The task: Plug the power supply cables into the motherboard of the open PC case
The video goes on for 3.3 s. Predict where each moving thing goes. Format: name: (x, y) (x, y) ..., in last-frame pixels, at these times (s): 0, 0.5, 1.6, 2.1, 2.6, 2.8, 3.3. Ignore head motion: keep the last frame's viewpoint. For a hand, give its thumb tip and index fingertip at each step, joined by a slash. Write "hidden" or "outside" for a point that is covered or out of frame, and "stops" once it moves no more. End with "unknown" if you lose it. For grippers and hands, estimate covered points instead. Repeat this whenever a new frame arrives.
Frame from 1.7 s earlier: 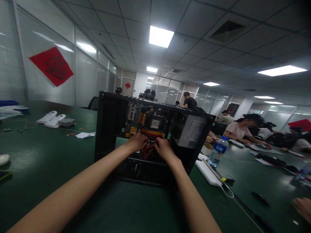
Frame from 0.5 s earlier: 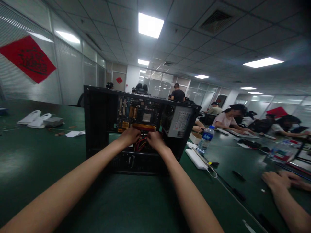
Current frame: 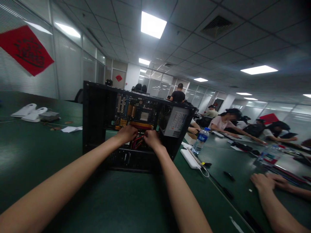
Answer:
multicolored power cable bundle with black connector: (138, 140) (137, 139) (132, 139) stops
left hand: (136, 134)/(137, 135) (136, 133)/(136, 133) (133, 142)/(135, 140) stops
right hand: (145, 136)/(144, 136) (142, 133)/(142, 134) (133, 132)/(128, 131) stops

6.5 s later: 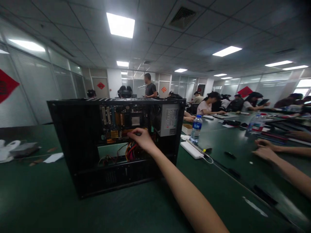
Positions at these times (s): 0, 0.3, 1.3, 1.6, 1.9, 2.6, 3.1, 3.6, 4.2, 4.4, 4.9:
multicolored power cable bundle with black connector: (132, 148) (130, 145) (133, 137) (134, 141) (132, 143) (133, 143) (135, 142) (136, 141) (140, 146) (141, 148) (133, 144)
right hand: (127, 134)/(129, 136) (126, 129)/(128, 131) (135, 118)/(133, 122) (132, 121)/(129, 126) (130, 124)/(123, 127) (129, 127)/(120, 132) (132, 123)/(125, 129) (134, 120)/(128, 127) (140, 118)/(133, 126) (140, 118)/(133, 127) (129, 128)/(132, 132)

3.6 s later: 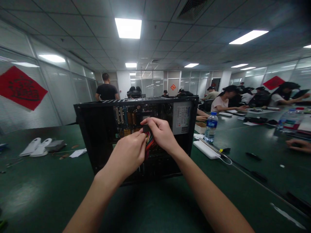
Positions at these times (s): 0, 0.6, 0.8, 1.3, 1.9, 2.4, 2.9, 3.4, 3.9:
multicolored power cable bundle with black connector: (149, 138) (153, 143) (154, 145) (146, 141) (143, 143) (143, 145) (147, 146) stops
left hand: (145, 140)/(146, 145) (154, 138)/(149, 153) (155, 139)/(150, 153) (145, 131)/(145, 142) (143, 132)/(142, 144) (142, 139)/(144, 146) (143, 142)/(144, 148) stops
right hand: (147, 118)/(141, 125) (152, 116)/(145, 124) (152, 117)/(145, 125) (142, 126)/(144, 130) (146, 131)/(138, 128) (150, 138)/(149, 136) (153, 142)/(151, 141) stops

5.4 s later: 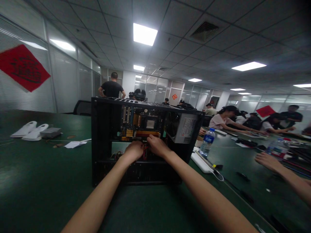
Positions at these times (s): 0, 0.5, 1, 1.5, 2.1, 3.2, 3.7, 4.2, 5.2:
left hand: (143, 146)/(144, 150) (143, 145)/(145, 144) (145, 144)/(145, 147) (146, 145)/(145, 148) (146, 143)/(146, 143) (145, 142)/(145, 143) (148, 144)/(146, 143) (150, 148)/(150, 147) (138, 144)/(134, 147)
right hand: (151, 145)/(148, 143) (149, 145)/(148, 142) (150, 145)/(149, 143) (154, 142)/(151, 142) (154, 143)/(152, 143) (154, 143)/(153, 144) (152, 139)/(151, 139) (143, 145)/(144, 141) (151, 160)/(148, 154)

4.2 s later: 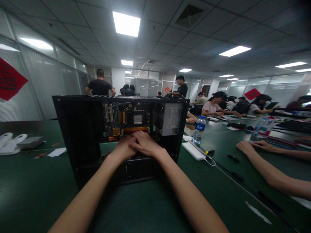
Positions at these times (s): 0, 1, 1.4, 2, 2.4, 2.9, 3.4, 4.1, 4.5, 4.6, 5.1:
multicolored power cable bundle with black connector: (134, 153) (134, 146) (130, 149) (129, 143) (135, 141) (139, 145) (143, 147) (130, 133) (144, 136) stops
left hand: (138, 145)/(140, 144) (125, 143)/(122, 147) unknown
right hand: (129, 144)/(131, 140) (142, 157)/(139, 152) (132, 147)/(136, 152) (137, 129)/(134, 127) (138, 132)/(139, 122) (136, 133)/(138, 120) (135, 134)/(135, 122) (130, 126)/(133, 136) (142, 119)/(144, 127) (140, 123)/(143, 130) (139, 123)/(142, 135)

